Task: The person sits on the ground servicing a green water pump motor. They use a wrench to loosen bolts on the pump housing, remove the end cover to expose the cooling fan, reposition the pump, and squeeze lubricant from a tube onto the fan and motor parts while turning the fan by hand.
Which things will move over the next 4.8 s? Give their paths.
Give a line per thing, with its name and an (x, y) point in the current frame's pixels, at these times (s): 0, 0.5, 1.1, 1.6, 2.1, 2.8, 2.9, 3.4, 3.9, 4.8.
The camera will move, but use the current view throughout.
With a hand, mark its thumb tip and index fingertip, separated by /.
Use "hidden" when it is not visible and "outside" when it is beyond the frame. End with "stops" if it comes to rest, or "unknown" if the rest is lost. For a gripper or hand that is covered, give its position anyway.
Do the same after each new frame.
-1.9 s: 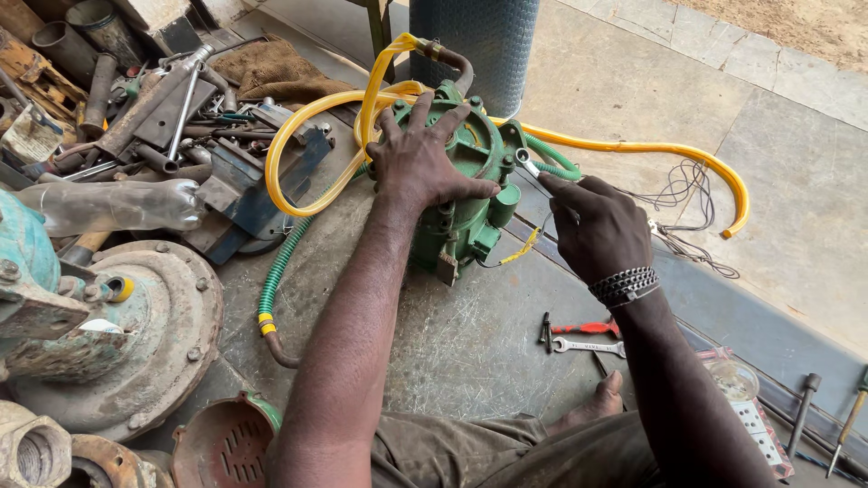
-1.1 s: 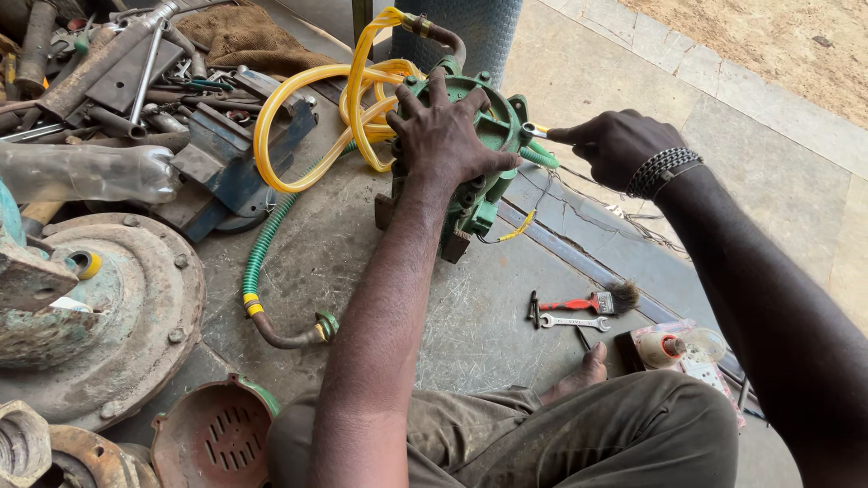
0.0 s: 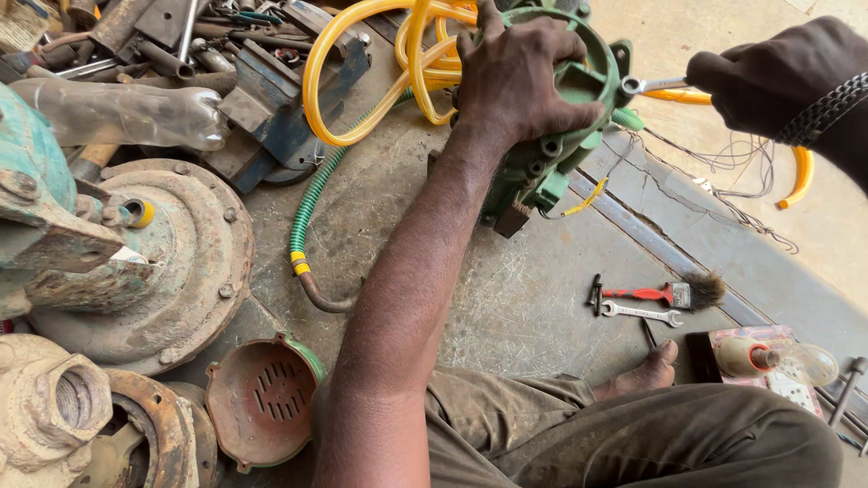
green water pump motor with hoses: (542, 115) (553, 100) (541, 126) (536, 114) (536, 106) (538, 94) (539, 93) (537, 89) (540, 87) (543, 94)
silver combination wrench: (678, 83) outside (592, 97) (589, 82) (597, 68) (595, 54) (587, 61) (593, 50) (598, 41) (616, 153)
left hand: (592, 117)/(576, 61) (589, 104)/(576, 48) (574, 116)/(553, 73) (575, 106)/(551, 60) (577, 96)/(553, 50) (578, 84)/(553, 38) (576, 84)/(552, 39) (581, 80)/(550, 32) (580, 78)/(553, 31) (579, 86)/(558, 41)
right hand: (711, 90)/(722, 90) (626, 10)/(655, 43) (596, 89)/(582, 79) (594, 70)/(591, 67) (594, 72)/(594, 61) (596, 51)/(580, 39) (594, 55)/(581, 37) (583, 56)/(588, 39) (583, 43)/(594, 33) (618, 170)/(619, 168)

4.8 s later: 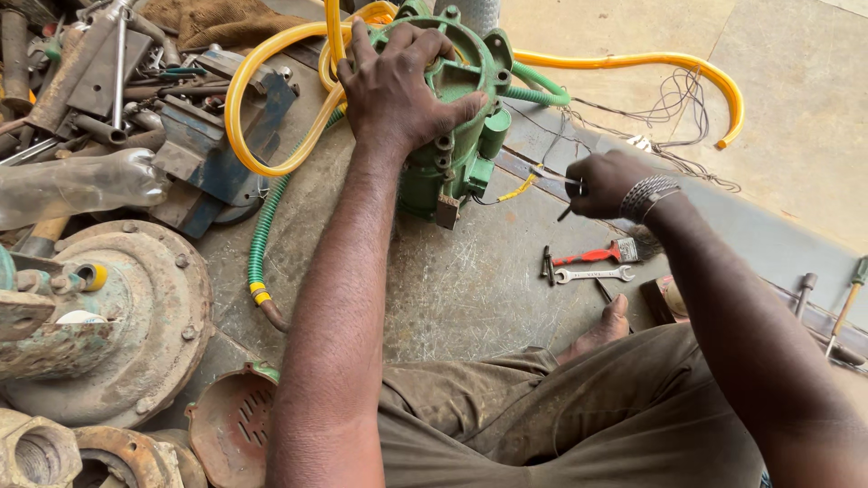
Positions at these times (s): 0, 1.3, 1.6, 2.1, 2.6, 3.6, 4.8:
green water pump motor with hoses: (441, 119) (480, 133) (489, 136) (499, 137) (498, 132) (526, 128) (521, 128)
silver combination wrench: (562, 178) (555, 61) (554, 63) (577, 60) (588, 47) outside hidden
dark steel bolt: (564, 213) (603, 247) stops
left hand: (486, 102)/(446, 46) (518, 114)/(463, 32) (540, 112)/(477, 32) (566, 105)/(490, 35) (567, 106)/(512, 37) (558, 127)/(520, 76) (562, 108)/(505, 63)
right hand: (568, 200)/(570, 197) (559, 77)/(536, 54) (547, 78)/(523, 58) (574, 75)/(552, 52) (603, 35)/(613, 43) (564, 4)/(579, 16) (538, 53)/(539, 33)

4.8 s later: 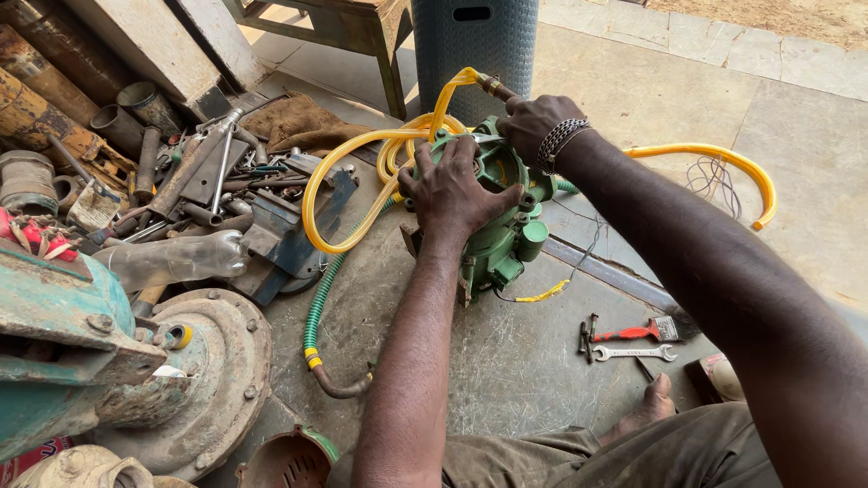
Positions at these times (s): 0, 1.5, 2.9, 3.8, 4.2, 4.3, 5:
green water pump motor with hoses: (488, 210) (481, 209) (476, 203) (478, 201) (478, 202) (475, 198) (495, 195)
silver combination wrench: hidden (491, 127) (476, 114) (465, 86) (503, 41) (541, 57) (610, 290)
left hand: (526, 190)/(470, 151) (533, 177)/(468, 143) (534, 171)/(467, 146) (526, 167)/(461, 146) (526, 161)/(463, 145) (523, 161)/(462, 140) (527, 170)/(474, 119)
right hand: (491, 142)/(493, 124) (472, 141)/(473, 118) (462, 118)/(483, 117) (458, 109)/(461, 97) (466, 54)/(468, 59) (507, 84)/(512, 84) (604, 305)/(603, 298)

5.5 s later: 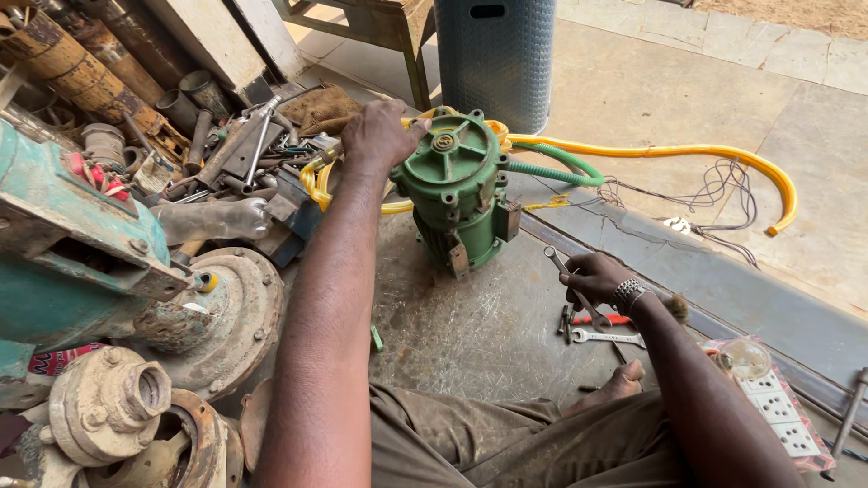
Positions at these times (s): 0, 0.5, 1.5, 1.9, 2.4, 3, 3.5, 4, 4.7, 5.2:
green water pump motor with hoses: (454, 187) (484, 159) (520, 157) (528, 161) (548, 143) (556, 126) (557, 123) (562, 122) (561, 120) (569, 115)
silver combination wrench: (575, 287) (484, 267) (510, 226) (606, 242) (609, 263) (626, 245) (656, 250) hidden hidden hidden
left hand: (445, 118)/(408, 105) (400, 161)/(382, 115) (449, 184)/(408, 154) (491, 168)/(487, 153) (483, 146)/(477, 131) (492, 122)/(475, 126) (491, 119)/(473, 113) stops
right hand: (552, 273)/(558, 282) (480, 249)/(473, 246) (504, 205)/(495, 204) (605, 253)/(604, 253) (620, 266)/(616, 270) (637, 248)/(632, 248) (662, 243)/(661, 240) (635, 237)/(641, 221) (652, 244)/(658, 228) (658, 246)/(659, 228)

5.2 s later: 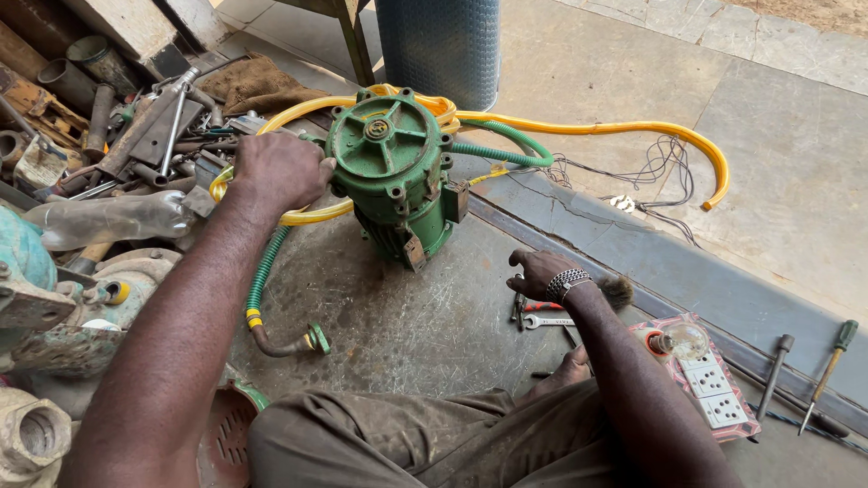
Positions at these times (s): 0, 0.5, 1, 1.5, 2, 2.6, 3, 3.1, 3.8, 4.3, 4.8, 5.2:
green water pump motor with hoses: (395, 169) (397, 165) (396, 161) (397, 160) (396, 156) (394, 154) (393, 154) (390, 146) (390, 146) (390, 146) (375, 132) (370, 133)
silver combination wrench: hidden hidden hidden hidden hidden hidden hidden hidden hidden (536, 263) (564, 265) (564, 265)
left hand: (326, 169)/(307, 160) (332, 165)/(314, 156) (327, 168)/(318, 137) (344, 149)/(310, 147) (327, 160)/(321, 132) (335, 155)/(318, 135) (328, 135)/(311, 122) (315, 105)/(298, 99) (492, 253)/(479, 220) (404, 245)/(356, 206) (439, 225)/(377, 188) (441, 221)/(379, 185)
right hand: (505, 284)/(512, 263) (508, 280)/(514, 260) (506, 280)/(511, 259) (508, 279)/(513, 258) (507, 277)/(511, 257) (502, 277)/(505, 254) (502, 276)/(505, 254) (503, 272)/(507, 250) (530, 269)/(523, 263) (533, 283)/(544, 275) (405, 165)/(368, 63) (392, 171)/(348, 66)

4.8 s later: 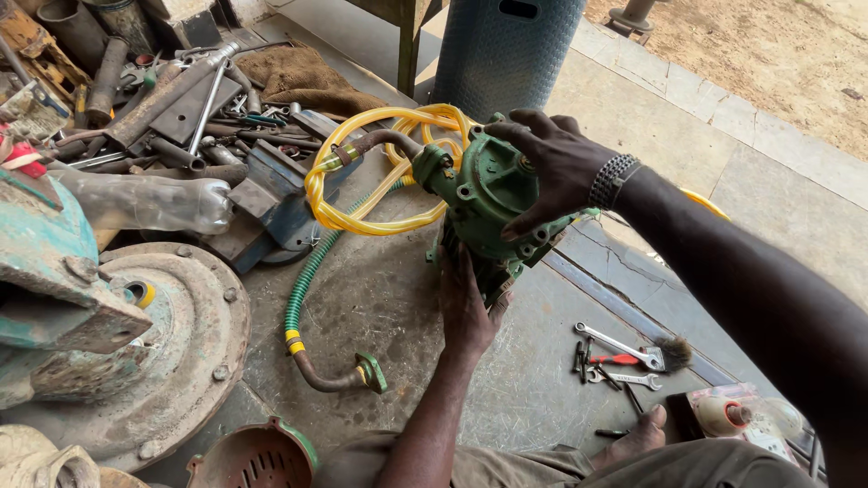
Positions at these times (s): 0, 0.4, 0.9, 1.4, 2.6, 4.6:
green water pump motor with hoses: (499, 201) (494, 200) (497, 199) (503, 201) (523, 181) (491, 176)
left hand: (516, 292)/(461, 247) (519, 289)/(464, 243) (514, 285)/(460, 236) (490, 282)/(449, 227) (512, 223)/(444, 156) (446, 193)/(427, 137)
right hand: (518, 237)/(497, 126) (506, 242)/(470, 122) (478, 236)/(468, 108) (542, 244)/(499, 119) (533, 236)/(559, 155) outside

